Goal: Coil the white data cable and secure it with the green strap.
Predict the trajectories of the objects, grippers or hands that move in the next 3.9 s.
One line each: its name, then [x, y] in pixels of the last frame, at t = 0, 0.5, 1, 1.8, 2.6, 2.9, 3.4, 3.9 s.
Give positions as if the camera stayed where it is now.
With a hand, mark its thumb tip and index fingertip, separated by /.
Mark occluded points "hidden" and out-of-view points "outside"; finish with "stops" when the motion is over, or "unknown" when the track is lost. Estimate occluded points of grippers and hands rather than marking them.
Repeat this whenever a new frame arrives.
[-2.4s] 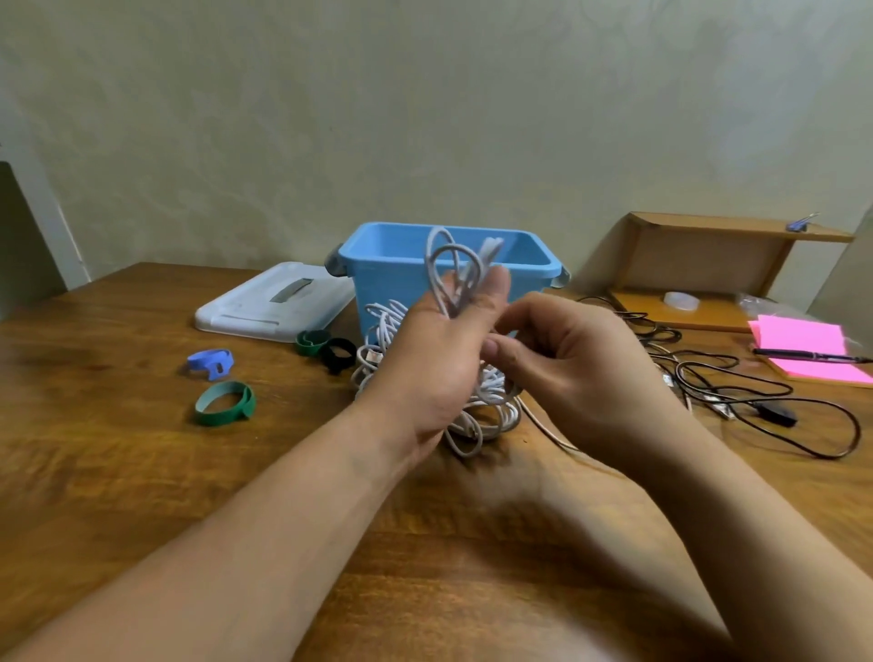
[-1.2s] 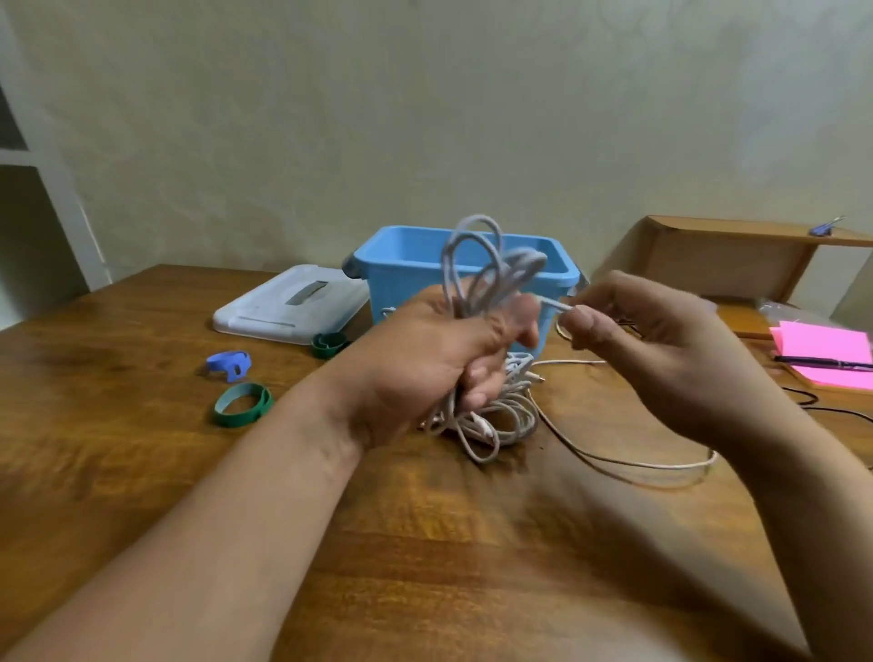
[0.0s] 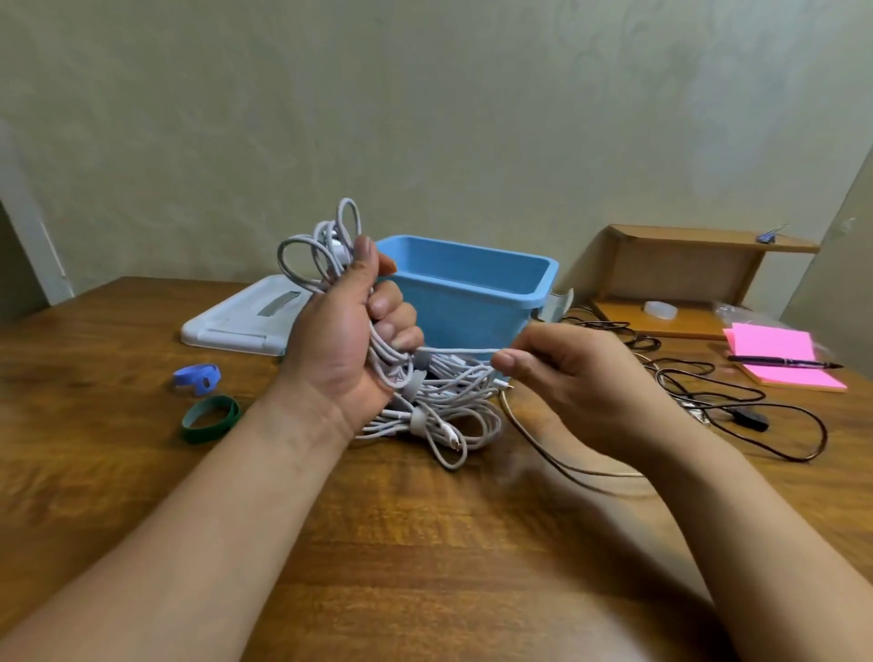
white data cable: [344, 273] [470, 311] [443, 305] [494, 345] [531, 397] [536, 374] [341, 341] [108, 280]
left hand: [366, 240]/[389, 270] [504, 306]/[531, 336] [486, 301]/[489, 335] [541, 365]/[542, 387] [578, 404]/[563, 427] [562, 385]/[539, 407] [332, 343]/[354, 360] [95, 286]/[153, 321]
right hand: [501, 356]/[515, 379] [520, 313]/[520, 326] [537, 299]/[511, 312] [550, 312]/[490, 267] [554, 257]/[537, 297] [567, 223]/[544, 289] [377, 195]/[345, 261] [269, 337]/[251, 340]

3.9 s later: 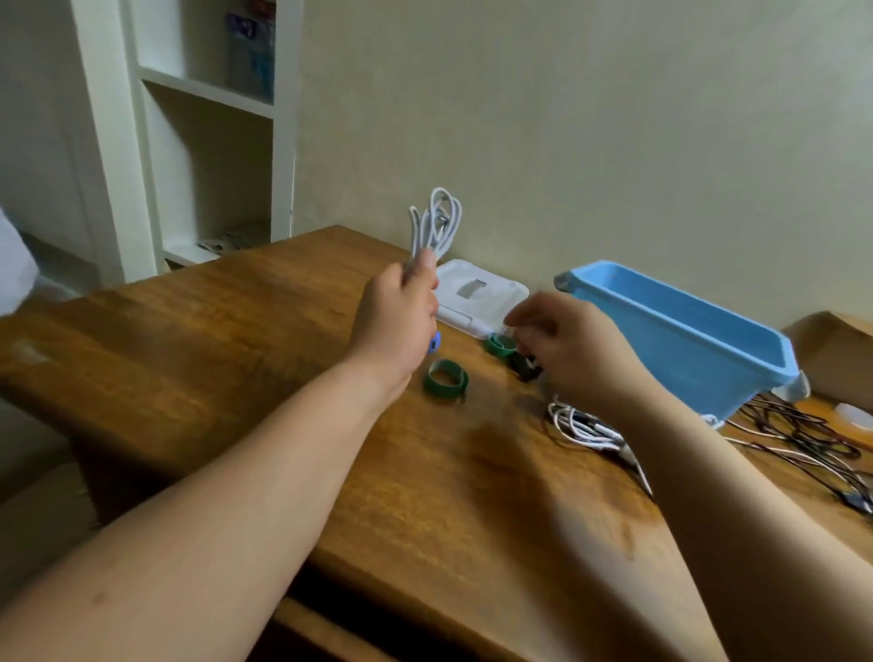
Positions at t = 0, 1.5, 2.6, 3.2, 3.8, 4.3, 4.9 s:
white data cable: [428, 246] [676, 309] [687, 323] [700, 318] [691, 315] [715, 321] [730, 328]
green strap: [445, 379] hidden [655, 333] [664, 335] [656, 325] [678, 337] [684, 337]
left hand: [424, 249]/[440, 286] [687, 325]/[679, 329] [676, 352]/[678, 351] [652, 319]/[673, 361] [634, 313]/[666, 308] [684, 311]/[729, 354] [689, 359]/[684, 332]
right hand: [521, 328]/[506, 326] [700, 341]/[698, 328] [683, 348]/[663, 360] [680, 347]/[663, 350] [687, 351]/[662, 349] [706, 357]/[654, 348] [704, 346]/[693, 370]

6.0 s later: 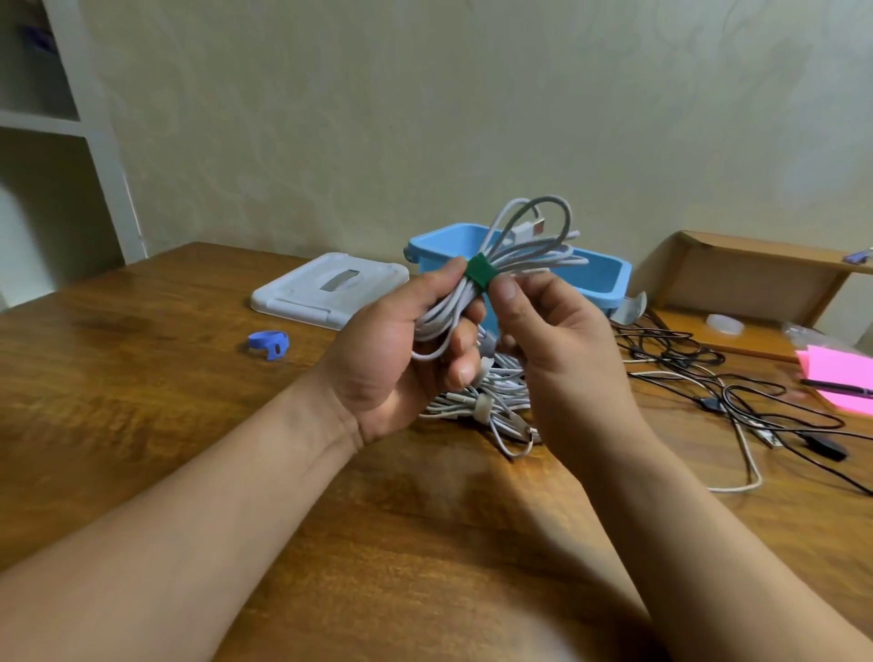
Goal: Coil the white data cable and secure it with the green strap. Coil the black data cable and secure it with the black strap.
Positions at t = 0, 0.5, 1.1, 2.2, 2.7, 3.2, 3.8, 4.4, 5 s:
white data cable: [499, 259] [516, 250] [508, 257] [513, 357] [527, 353] stops
green strap: [479, 272] [490, 270] [501, 270] [497, 356] stops
black data cable: [784, 416] [784, 416] [784, 416] [784, 416] [784, 416] [784, 416] [806, 429] [789, 389] [730, 392]
left hand: [465, 265]/[483, 313] [469, 280]/[467, 300] [478, 288]/[501, 346] [518, 378]/[497, 317] [525, 371]/[486, 296] [591, 299]/[595, 315] [673, 314]/[653, 345] [687, 339]/[665, 376] [683, 384]/[693, 375]
right hand: [503, 288]/[491, 293] [515, 281]/[482, 291] [525, 271]/[475, 281] [498, 353]/[490, 338] [551, 303]/[540, 326] [771, 316]/[747, 313] [827, 394]/[785, 383] [788, 354]/[772, 357] [718, 351]/[699, 359]

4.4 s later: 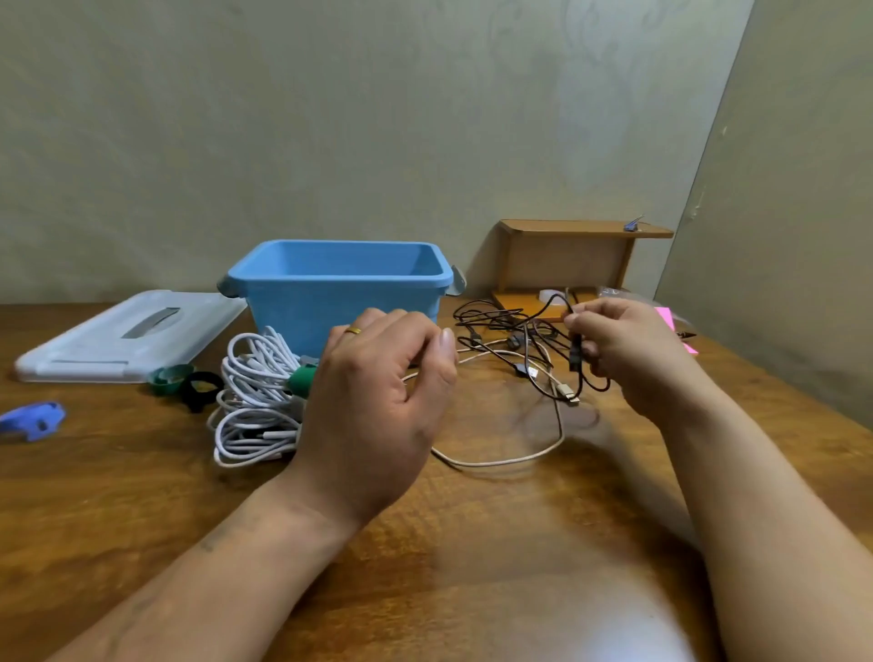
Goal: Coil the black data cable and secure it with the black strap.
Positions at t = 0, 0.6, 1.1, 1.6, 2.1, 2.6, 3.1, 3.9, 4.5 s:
black data cable: [566, 352] [485, 372] [480, 377] [488, 374] [473, 332] [419, 321] [386, 297] [424, 323] [380, 305]
left hand: [441, 330]/[439, 368] [470, 369]/[477, 358] [477, 369]/[479, 417] [472, 371]/[450, 352] [488, 348]/[470, 302] [454, 299]/[461, 320] [400, 281]/[439, 301] [459, 329]/[472, 371] [458, 298]/[448, 325]
right hand: [572, 320]/[563, 324] [494, 332]/[488, 341] [506, 310]/[496, 313] [538, 283]/[527, 297] [512, 289]/[484, 296] [459, 328]/[454, 338] [428, 362]/[431, 365] [488, 304]/[479, 312] [446, 328]/[451, 340]

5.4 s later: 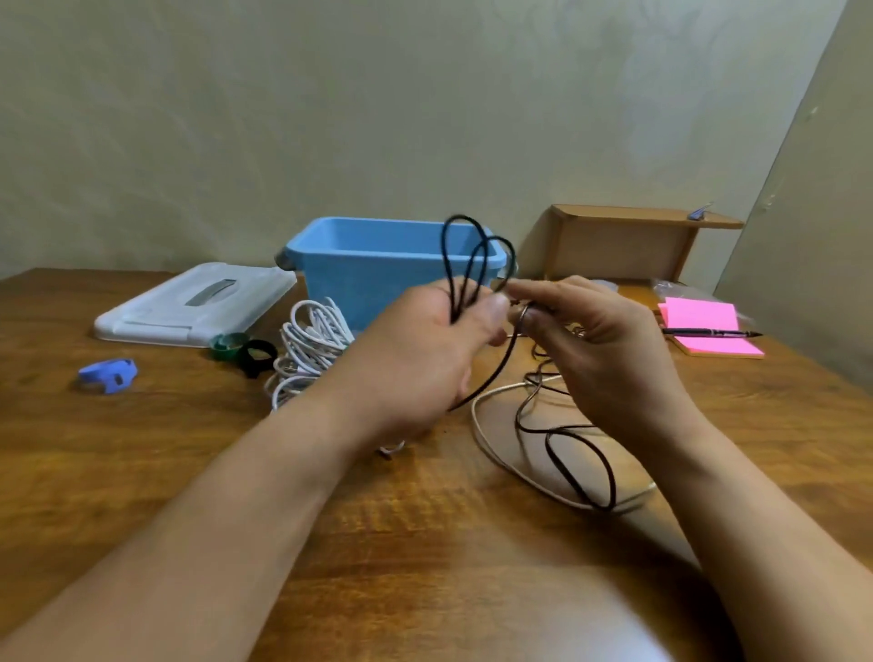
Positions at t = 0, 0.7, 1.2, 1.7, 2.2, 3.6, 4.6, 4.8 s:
black data cable: [471, 280] [404, 243] [438, 272] [308, 212] [493, 298] [393, 248] [348, 214] [461, 278]
left hand: [500, 295]/[507, 327] [443, 236]/[467, 262] [483, 262]/[498, 289] [349, 190]/[388, 222] [517, 317]/[525, 347] [424, 235]/[438, 281] [389, 205]/[398, 236] [499, 299]/[492, 307]
right hand: [527, 320]/[512, 283] [544, 306]/[526, 288] [475, 342]/[472, 327] [474, 368]/[468, 367] [520, 315]/[528, 293] [511, 316]/[505, 320] [470, 377]/[466, 388] [517, 321]/[499, 325]

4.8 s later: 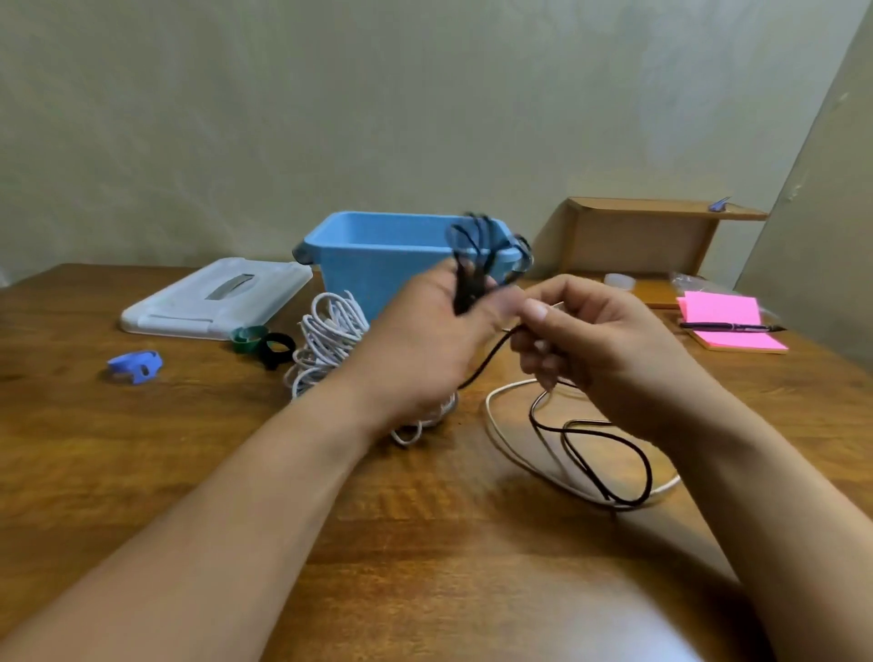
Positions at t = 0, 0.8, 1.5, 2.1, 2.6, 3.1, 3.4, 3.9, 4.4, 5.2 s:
black data cable: [477, 270] [488, 351] [47, 203] [156, 223] [221, 237] [365, 249] [353, 260] [314, 259] [301, 267] [316, 275]
black strap: [276, 351] [276, 351] [276, 351] [210, 284] [295, 365] [354, 269] [344, 285] [356, 301] [364, 302] [451, 285]
left hand: [515, 291]/[508, 299] [521, 281]/[498, 323] [76, 211]/[96, 253] [171, 236]/[187, 274] [236, 261]/[269, 269] [380, 298]/[392, 292] [361, 325]/[366, 330] [339, 283]/[329, 325] [322, 286]/[295, 324] [327, 286]/[344, 319]
right hand: [534, 312]/[515, 317] [507, 186]/[484, 206] [239, 272]/[225, 264] [200, 292]/[226, 270] [229, 322]/[274, 328] [377, 290]/[359, 301] [368, 305]/[354, 321] [364, 309]/[354, 311] [397, 278]/[379, 277] [442, 244]/[416, 244]

